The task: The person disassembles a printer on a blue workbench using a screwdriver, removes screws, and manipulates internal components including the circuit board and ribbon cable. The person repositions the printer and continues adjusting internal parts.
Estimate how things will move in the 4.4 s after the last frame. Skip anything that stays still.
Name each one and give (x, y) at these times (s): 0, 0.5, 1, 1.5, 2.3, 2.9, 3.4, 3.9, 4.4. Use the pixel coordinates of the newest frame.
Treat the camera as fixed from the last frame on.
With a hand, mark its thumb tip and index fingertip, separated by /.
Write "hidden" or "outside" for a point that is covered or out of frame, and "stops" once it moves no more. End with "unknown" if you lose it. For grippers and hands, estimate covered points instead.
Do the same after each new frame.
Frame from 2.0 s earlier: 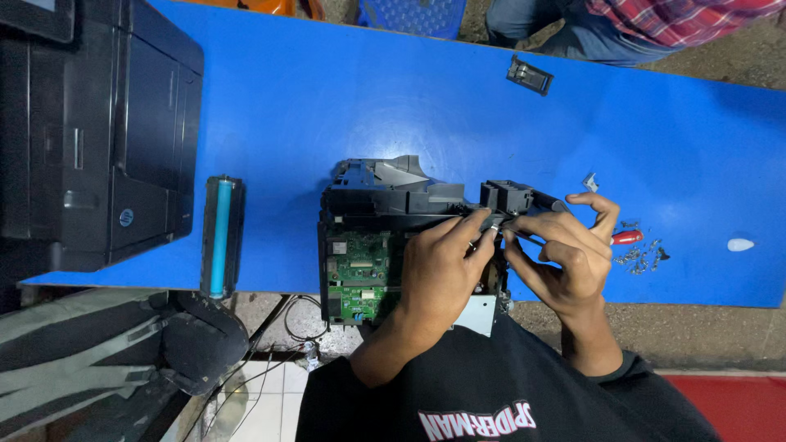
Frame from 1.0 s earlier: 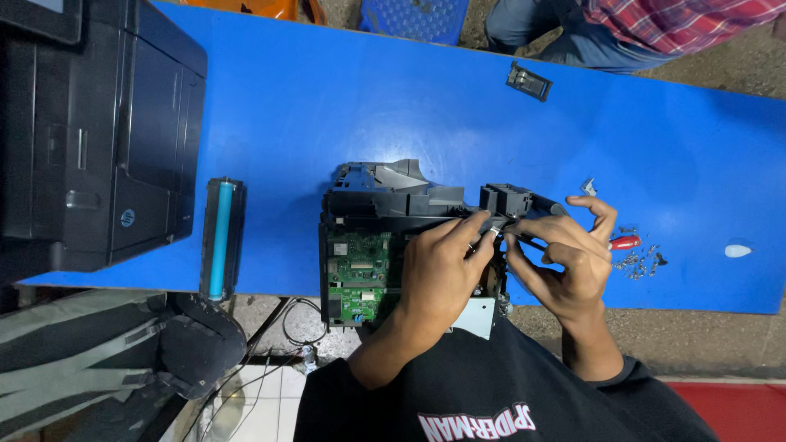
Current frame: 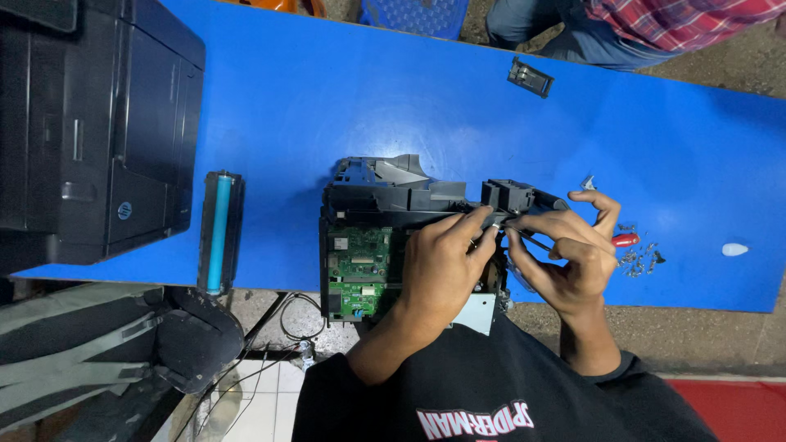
partly disassembled printer with green circuit board: (413, 248) (413, 247) (415, 251) (422, 255) (430, 266) (413, 274) (407, 263) (396, 258) (393, 255)
white ribbon cable: (495, 228) (494, 227) (491, 249) (502, 269) (502, 280) (492, 300) (492, 275) (486, 272) (479, 272)
thin metal blade: (533, 239) (529, 241) (571, 258) (597, 268) (542, 260) hidden hidden hidden hidden
left hand: (497, 231)/(489, 208) (496, 230)/(489, 206) (490, 250)/(488, 213) (493, 275)/(495, 237) (476, 288)/(482, 255) (462, 302)/(461, 271) (336, 268)/(299, 240) (351, 263)/(306, 228) (351, 260)/(307, 223)
right hand: (505, 224)/(557, 242) (504, 232)/(551, 248) (565, 247)/(623, 268) (606, 272)/(656, 293) (557, 256)/(564, 251) (486, 300)/(495, 285) (482, 276)/(481, 261) (478, 272)/(505, 245) (473, 269)/(500, 243)

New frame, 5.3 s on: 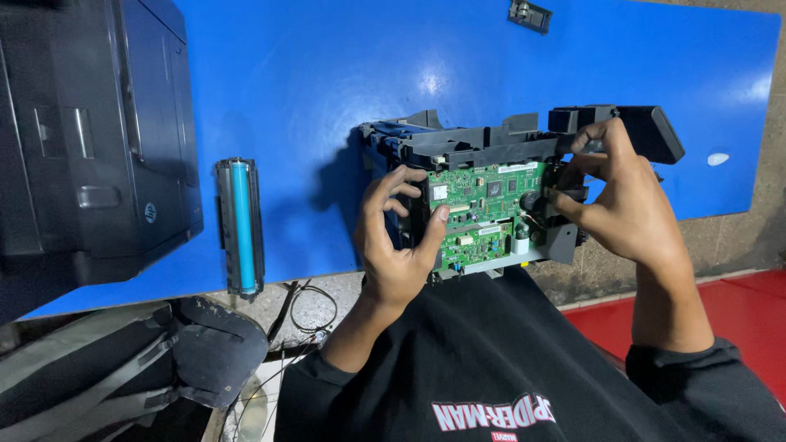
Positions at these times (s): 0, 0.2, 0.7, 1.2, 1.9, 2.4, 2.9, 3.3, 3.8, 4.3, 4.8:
white ribbon cable: hidden hidden (577, 209) (595, 223) (593, 215) (581, 217) (585, 219) (578, 222) (579, 225) (581, 228) (558, 227)
left hand: (443, 209)/(402, 169) (443, 208)/(402, 167) (566, 241)/(570, 206) (599, 227)/(613, 193) (598, 221)/(614, 168) (594, 221)/(605, 152) (584, 216)/(601, 149) (578, 217)/(588, 145) (597, 230)/(583, 127) (589, 232)/(569, 127) (547, 227)/(527, 145)
right hand: (562, 199)/(587, 145) (556, 195)/(593, 149) (582, 210)/(636, 180) (585, 220)/(633, 196) (583, 216)/(632, 191) (574, 220)/(619, 187) (579, 221)/(622, 189) (573, 223)/(617, 192) (570, 221)/(611, 188) (575, 222)/(626, 188) (559, 232)/(587, 194)

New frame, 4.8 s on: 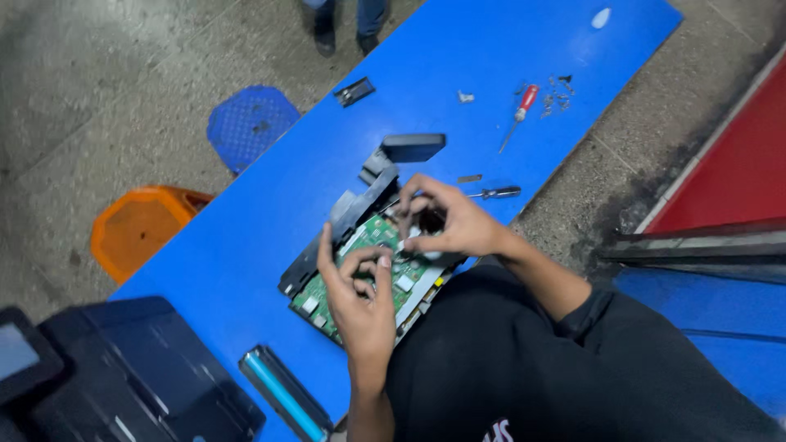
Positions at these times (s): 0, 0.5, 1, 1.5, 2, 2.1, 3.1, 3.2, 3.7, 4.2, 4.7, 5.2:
partly disassembled printer with green circuit board: (368, 260) (379, 257) (373, 255) (372, 255) (368, 257) (367, 257) (361, 257) (363, 255) (378, 255) (385, 252) (383, 251) (380, 262)
white ribbon cable: (404, 247) (413, 231) hidden hidden hidden hidden hidden hidden (412, 218) stops
left hand: (386, 257)/(323, 225) (348, 251)/(301, 230) (351, 248)/(299, 228) (354, 249)/(303, 228) (356, 250)/(304, 229) (356, 250)/(304, 229) (351, 249)/(294, 229) (349, 250)/(294, 228) (358, 249)/(305, 228) (354, 245)/(308, 224) stops
right hand: (408, 249)/(405, 211) (413, 232)/(399, 193) (410, 226)/(396, 189) (405, 228)/(392, 186) (396, 230)/(385, 186) (397, 230)/(386, 184) (389, 232)/(378, 184) (399, 230)/(388, 182) (438, 223)/(435, 208) (430, 224)/(433, 216) (427, 225)/(434, 222) (423, 231)/(424, 225)

